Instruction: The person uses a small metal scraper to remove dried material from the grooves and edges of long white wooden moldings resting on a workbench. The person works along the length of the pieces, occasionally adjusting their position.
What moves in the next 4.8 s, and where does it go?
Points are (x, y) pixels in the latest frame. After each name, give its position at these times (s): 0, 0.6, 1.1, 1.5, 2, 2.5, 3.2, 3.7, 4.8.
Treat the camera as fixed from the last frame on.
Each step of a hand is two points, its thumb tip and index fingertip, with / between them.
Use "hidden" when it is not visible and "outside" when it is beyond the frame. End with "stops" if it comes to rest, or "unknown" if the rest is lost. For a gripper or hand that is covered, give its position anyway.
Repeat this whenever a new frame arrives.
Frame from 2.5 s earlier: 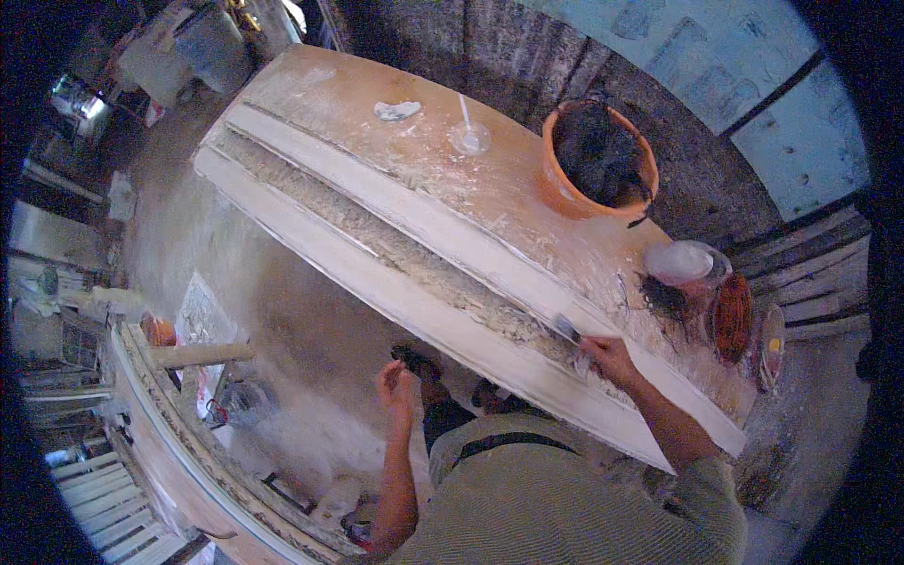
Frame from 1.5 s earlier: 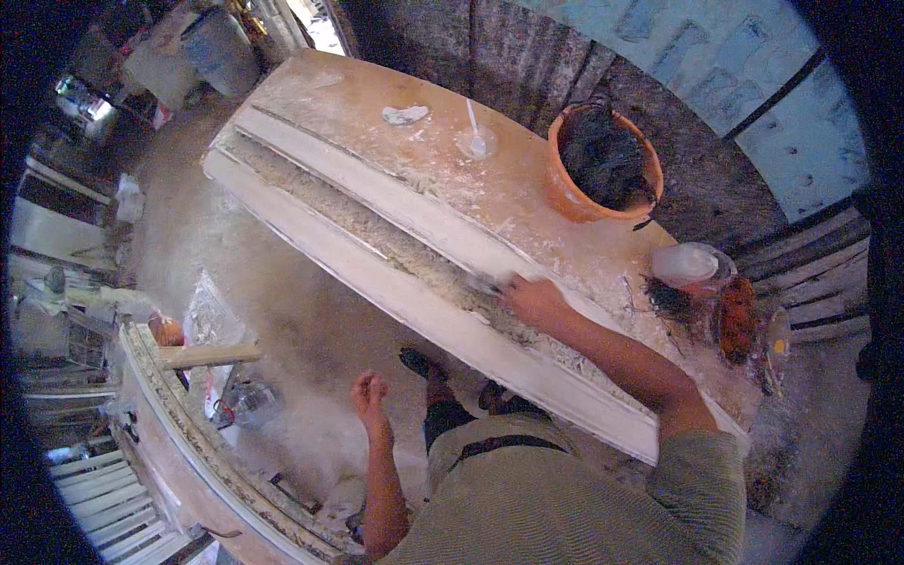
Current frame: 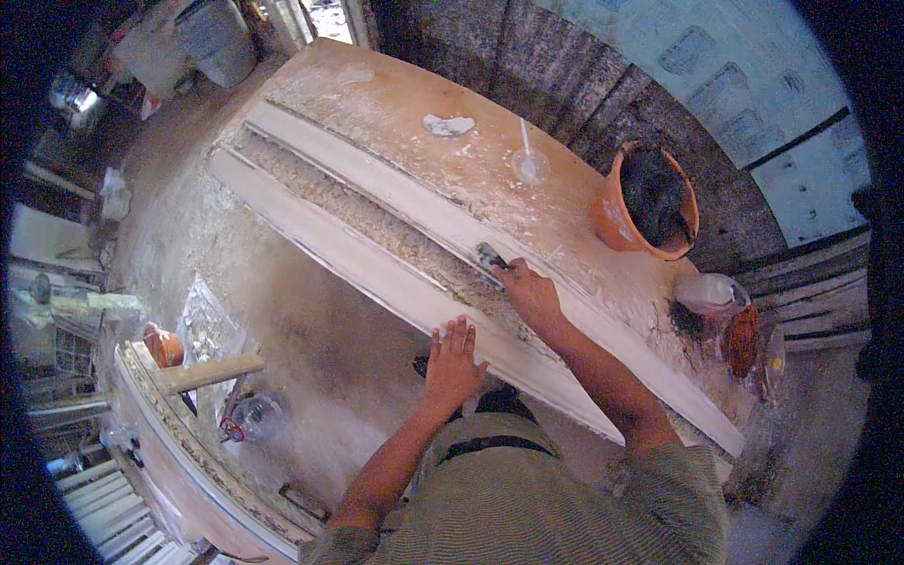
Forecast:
small brush-like metal scraper with dark handle: (493, 258) (434, 226) (407, 204) (381, 185) (381, 191) (621, 375) (512, 293) (571, 336) (650, 380)
left hand: (482, 365)/(469, 326) (476, 366)/(470, 329) (481, 366)/(474, 330) (482, 365)/(477, 328) (482, 363)/(475, 327) (472, 359)/(467, 335) (515, 311)/(518, 312) (550, 339)/(563, 331) (643, 383)/(638, 373)
right hand: (512, 289)/(499, 269) (457, 252)/(444, 238) (426, 229)/(417, 215) (401, 210)/(392, 196) (399, 202)/(388, 193) (633, 394)/(631, 379) (522, 332)/(521, 307) (611, 422)/(611, 416) (611, 425)/(604, 418)

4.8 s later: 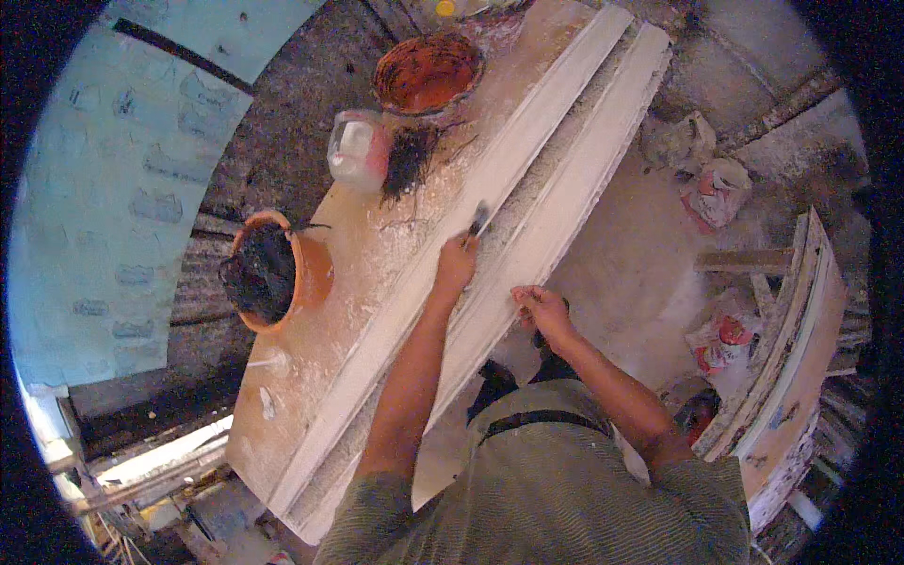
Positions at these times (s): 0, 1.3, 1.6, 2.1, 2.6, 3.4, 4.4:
small brush-like metal scraper with dark handle: (477, 222) (456, 277) (494, 210) (519, 151) (543, 118) (617, 30) (615, 37)
left hand: (475, 241)/(468, 238) (446, 298)/(452, 278) (485, 232)/(486, 214) (517, 163)/(513, 177) (539, 130)/(537, 138) (620, 38)/(614, 40) (620, 43)/(620, 52)
right hand: (517, 295)/(513, 296) (570, 313)/(568, 310) (574, 292)/(572, 289) (643, 257)/(641, 255) (651, 244)/(647, 247) (681, 122)/(679, 127) (677, 64)/(672, 66)

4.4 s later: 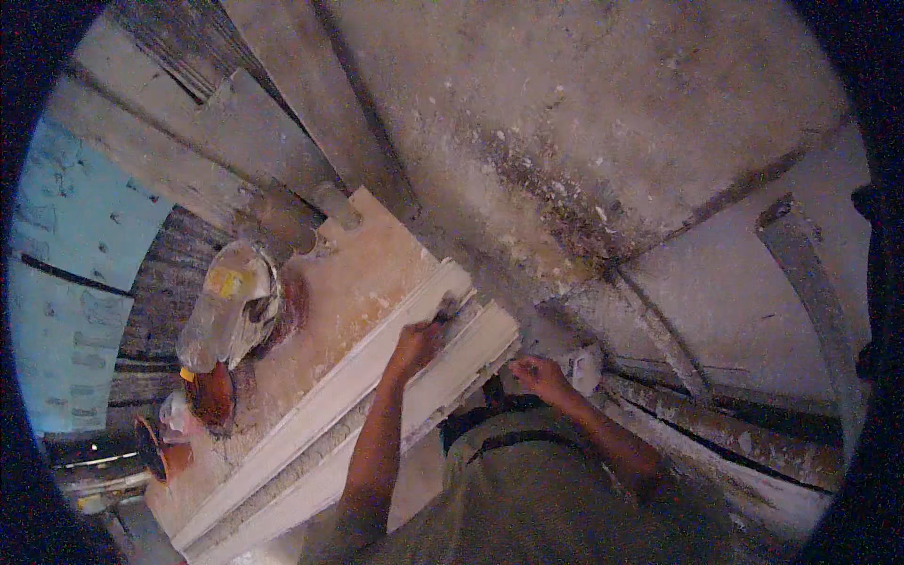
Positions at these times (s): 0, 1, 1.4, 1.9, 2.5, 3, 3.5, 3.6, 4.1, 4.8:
small brush-like metal scraper with dark handle: (444, 311) (484, 295) (490, 292) (493, 279) (497, 266) (450, 294) (432, 307) (463, 283) (441, 283) (508, 273)
left hand: (440, 329)/(443, 334) (426, 342)/(418, 311) (428, 339)/(419, 308) (429, 339)/(419, 308) (431, 338)/(424, 308) (424, 356)/(409, 332) (365, 445)/(354, 439) (368, 455)/(356, 450) (362, 452)/(352, 447) (360, 465)/(351, 462)
right hand: (511, 372)/(511, 364) (501, 306)/(501, 300) (495, 296)/(498, 293) (489, 277)/(492, 275) (498, 276)/(505, 273) (475, 296)/(469, 280) (462, 306)/(447, 302) (490, 283)/(475, 278) (452, 291)/(458, 274) (525, 273)/(521, 263)

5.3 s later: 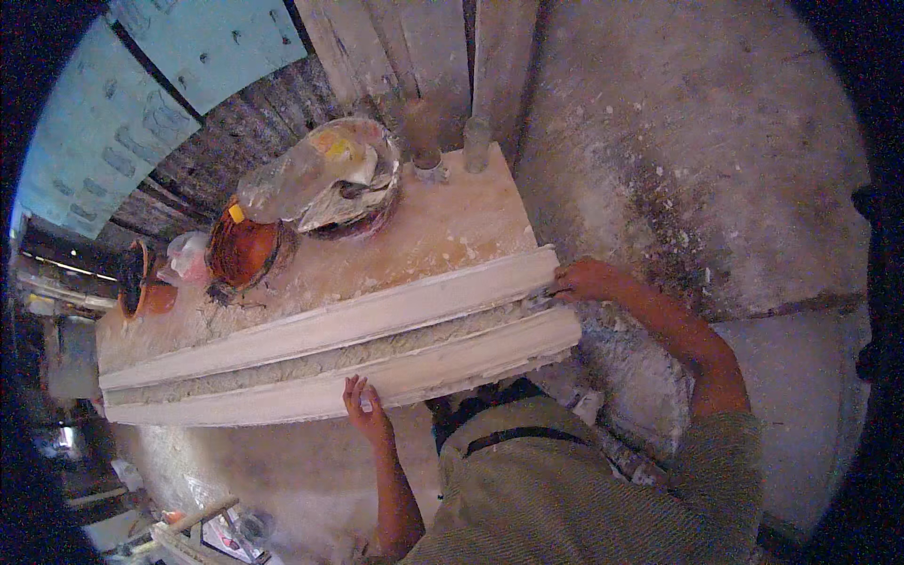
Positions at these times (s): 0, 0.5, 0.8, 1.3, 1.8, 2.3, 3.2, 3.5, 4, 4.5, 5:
small brush-like metal scraper with dark handle: (544, 292) (422, 324) (400, 334) (372, 331) (401, 334) (211, 376) (221, 373) (210, 370) (198, 351) (185, 354) (148, 360)
left hand: (372, 389)/(365, 380) (397, 396)/(380, 385) (420, 389)/(388, 371) (369, 394)/(338, 377) (321, 400)/(289, 390) (282, 406)/(255, 399) (212, 435)/(198, 425) (205, 425)/(192, 412) (215, 391)/(197, 376) (209, 395)/(197, 378) (165, 411)/(158, 399)
right hand: (564, 301)/(560, 293) (438, 330)/(442, 319) (417, 344)/(418, 331) (386, 337)/(392, 334) (417, 342)/(407, 334) (226, 373)/(226, 368) (234, 380)/(225, 372) (224, 380)/(214, 371) (202, 356)/(203, 349) (188, 356)/(191, 352) (151, 362)/(155, 355)

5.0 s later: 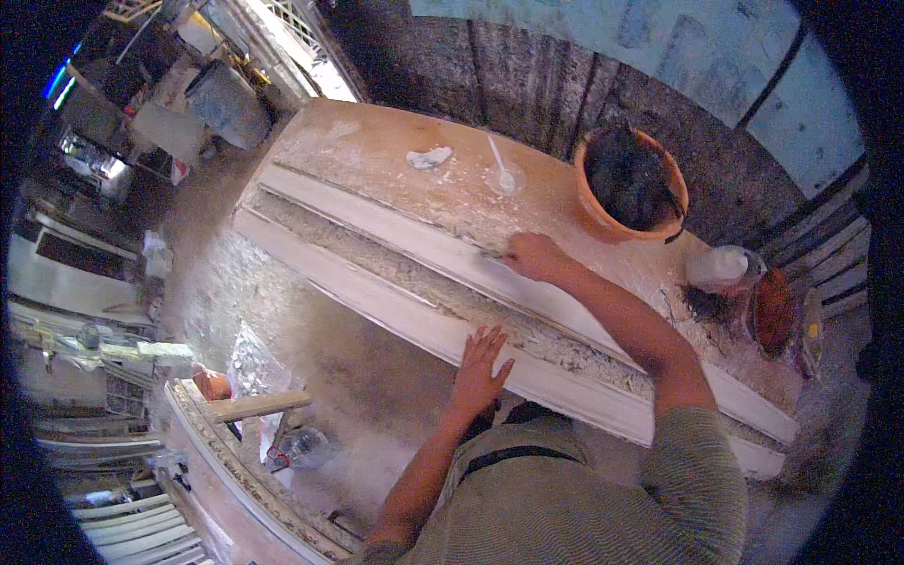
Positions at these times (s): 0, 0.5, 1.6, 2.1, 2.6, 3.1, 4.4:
small brush-like metal scraper with dark handle: (496, 254) (464, 240) (521, 265) (419, 219) (393, 213) (452, 247) (606, 308)
left hand: (511, 361)/(504, 334) (447, 323)/(440, 295) (368, 277)/(371, 256) (363, 279)/(367, 258) (355, 249)/(362, 239) (434, 257)/(447, 249) (591, 307)/(587, 304)
right hand: (509, 264)/(518, 260) (476, 251)/(482, 246) (525, 264)/(532, 276) (433, 227)/(442, 229) (388, 225)/(395, 216) (495, 318)/(511, 310) (590, 386)/(592, 379)

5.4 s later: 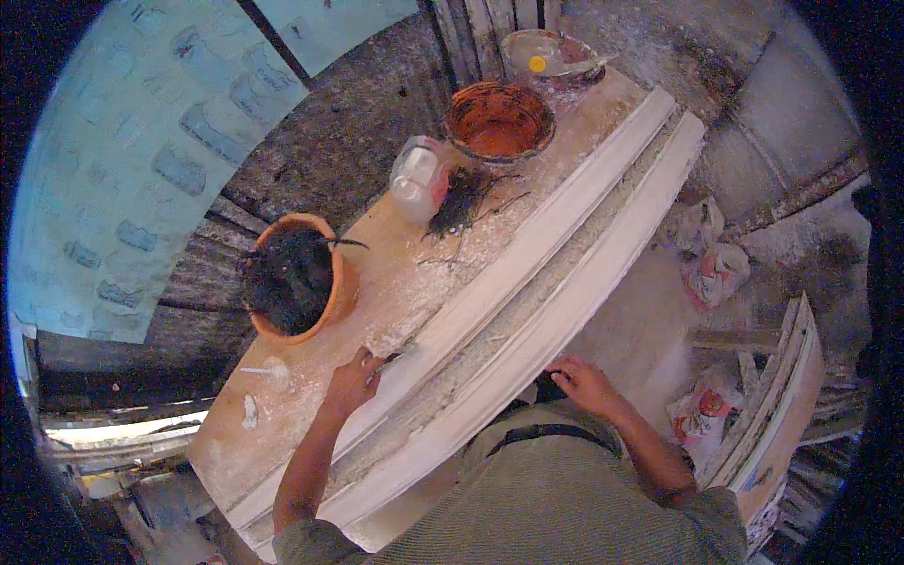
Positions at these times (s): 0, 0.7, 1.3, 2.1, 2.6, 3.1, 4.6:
small brush-like metal scraper with dark handle: (397, 353) (422, 335) (433, 327) (474, 284) (495, 267) (535, 226) (639, 103)
left hand: (381, 373)/(383, 361) (402, 356)/(407, 346) (414, 344)/(422, 334) (457, 306)/(462, 296) (479, 285)/(483, 276) (521, 242)/(526, 234) (640, 109)/(631, 108)
right hand: (556, 377)/(552, 369) (575, 327)/(568, 323) (557, 328)/(551, 325) (566, 336)/(559, 330) (581, 338)/(577, 333) (613, 291)/(607, 281) (695, 145)/(691, 133)

